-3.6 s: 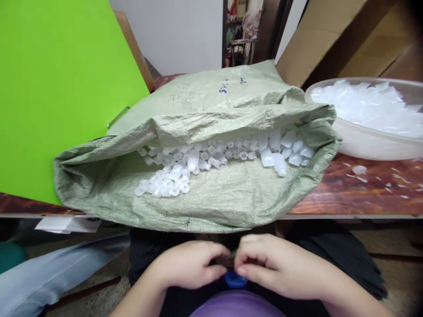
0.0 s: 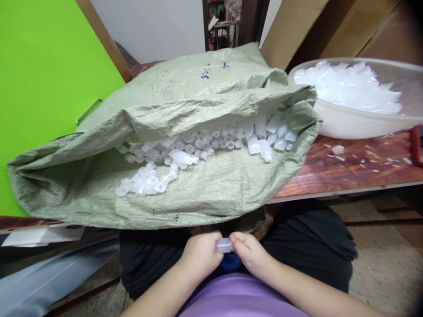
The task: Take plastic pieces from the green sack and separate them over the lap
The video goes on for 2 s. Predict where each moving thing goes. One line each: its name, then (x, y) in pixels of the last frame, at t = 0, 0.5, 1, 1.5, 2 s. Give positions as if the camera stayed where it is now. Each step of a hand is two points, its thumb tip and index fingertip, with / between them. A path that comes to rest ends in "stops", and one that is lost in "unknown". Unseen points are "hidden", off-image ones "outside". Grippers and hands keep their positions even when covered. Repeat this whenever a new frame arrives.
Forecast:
small white plastic cap: hidden hidden hidden (223, 184) (234, 195)
left hand: (220, 247)/(219, 253) (229, 242)/(229, 224) (154, 197)/(117, 178) (169, 169)/(140, 151) (183, 160)/(184, 153)
right hand: (229, 235)/(236, 253) (230, 245)/(229, 251) (174, 183)/(173, 181) (220, 188)/(219, 181) (235, 202)/(229, 188)

